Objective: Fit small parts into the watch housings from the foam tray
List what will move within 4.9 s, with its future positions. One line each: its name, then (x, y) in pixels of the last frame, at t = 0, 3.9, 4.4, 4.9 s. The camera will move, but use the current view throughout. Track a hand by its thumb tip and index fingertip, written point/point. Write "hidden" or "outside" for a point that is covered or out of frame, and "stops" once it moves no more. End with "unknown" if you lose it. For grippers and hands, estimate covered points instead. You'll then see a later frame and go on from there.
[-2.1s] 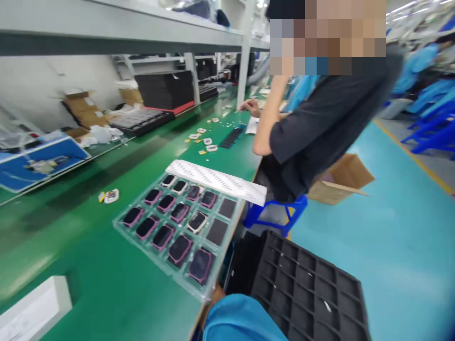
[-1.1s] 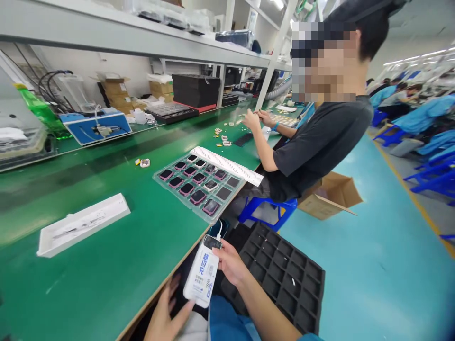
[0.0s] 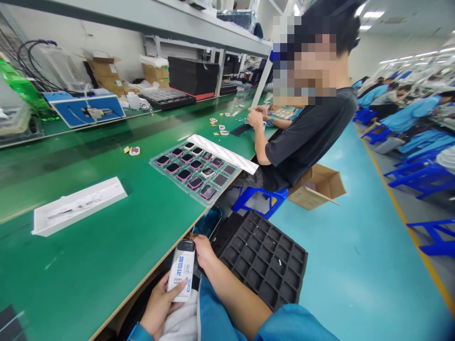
right hand: (188, 231)/(187, 238) (166, 268)/(171, 272) (154, 294)/(160, 295) (82, 207)/(71, 194)

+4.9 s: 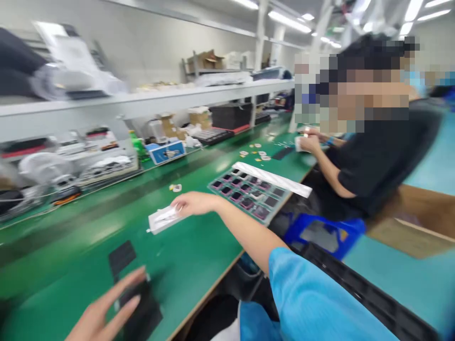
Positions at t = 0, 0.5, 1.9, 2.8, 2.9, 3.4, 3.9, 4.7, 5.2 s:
white watch housing with yellow-tipped battery: (177, 189) (174, 189) (119, 271) (120, 270) (121, 270) (118, 269) (106, 266) (127, 270) (109, 269)
left hand: (138, 300)/(143, 270) (123, 259)/(121, 245) (114, 268)/(112, 251) (114, 268)/(111, 254) (115, 269)/(112, 254) (113, 267)/(109, 254) (102, 262)/(102, 252) (120, 260)/(124, 254) (99, 264)/(99, 259)
right hand: (179, 216)/(172, 207) (170, 194)/(169, 189) (123, 266)/(123, 263) (127, 259)/(124, 260) (128, 257)/(125, 258) (124, 258)/(124, 256) (121, 255)/(122, 257) (122, 252)/(118, 244) (122, 276)/(119, 280)

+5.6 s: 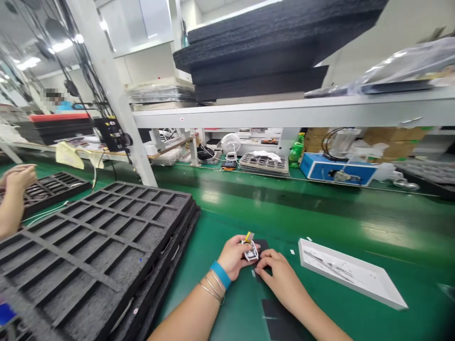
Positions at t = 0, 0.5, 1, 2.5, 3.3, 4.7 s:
white watch housing with yellow-tipped battery: (251, 251) (249, 252) (266, 271) (273, 278) (282, 282) (278, 276)
left hand: (254, 247)/(251, 240) (254, 249)/(250, 240) (276, 266)/(271, 259) (286, 272)/(280, 268) (291, 286)/(288, 272) (283, 275)/(286, 266)
right hand: (259, 267)/(258, 275) (259, 272)/(259, 278) (283, 276)/(286, 281) (279, 282)/(280, 279) (286, 270)/(287, 270) (278, 286)/(271, 257)

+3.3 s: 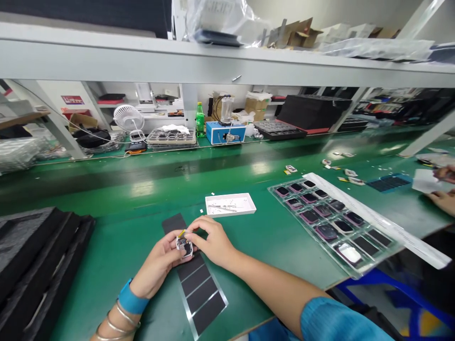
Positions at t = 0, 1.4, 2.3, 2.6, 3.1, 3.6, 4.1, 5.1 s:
white watch housing with yellow-tipped battery: (184, 247) (186, 242) (188, 244) (188, 243) (186, 242) (178, 231) (159, 226) hidden
left hand: (190, 246)/(190, 234) (187, 240)/(191, 229) (190, 242)/(195, 231) (189, 241)/(194, 230) (186, 237)/(189, 225) (183, 238)/(171, 216) (166, 227)/(160, 213) unknown
right hand: (187, 235)/(187, 235) (184, 252)/(178, 229) (184, 255)/(176, 231) (183, 254)/(176, 230) (183, 251)/(180, 225) (194, 229)/(191, 218) (193, 231)/(188, 225) (196, 226)/(190, 221)

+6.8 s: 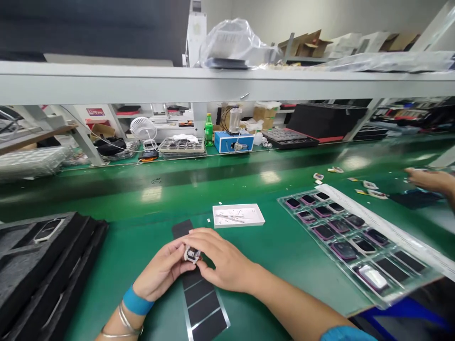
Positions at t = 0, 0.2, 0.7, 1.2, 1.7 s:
white watch housing with yellow-tipped battery: (192, 254) (195, 248) stops
left hand: (188, 243)/(196, 241) (190, 248)/(194, 231) (197, 254)/(188, 225) (198, 253)/(187, 226) (188, 251)/(185, 230)
right hand: (203, 259)/(183, 240) (205, 257)/(191, 236) (197, 252)/(197, 251) (197, 253)/(199, 252) (232, 216)/(228, 219)

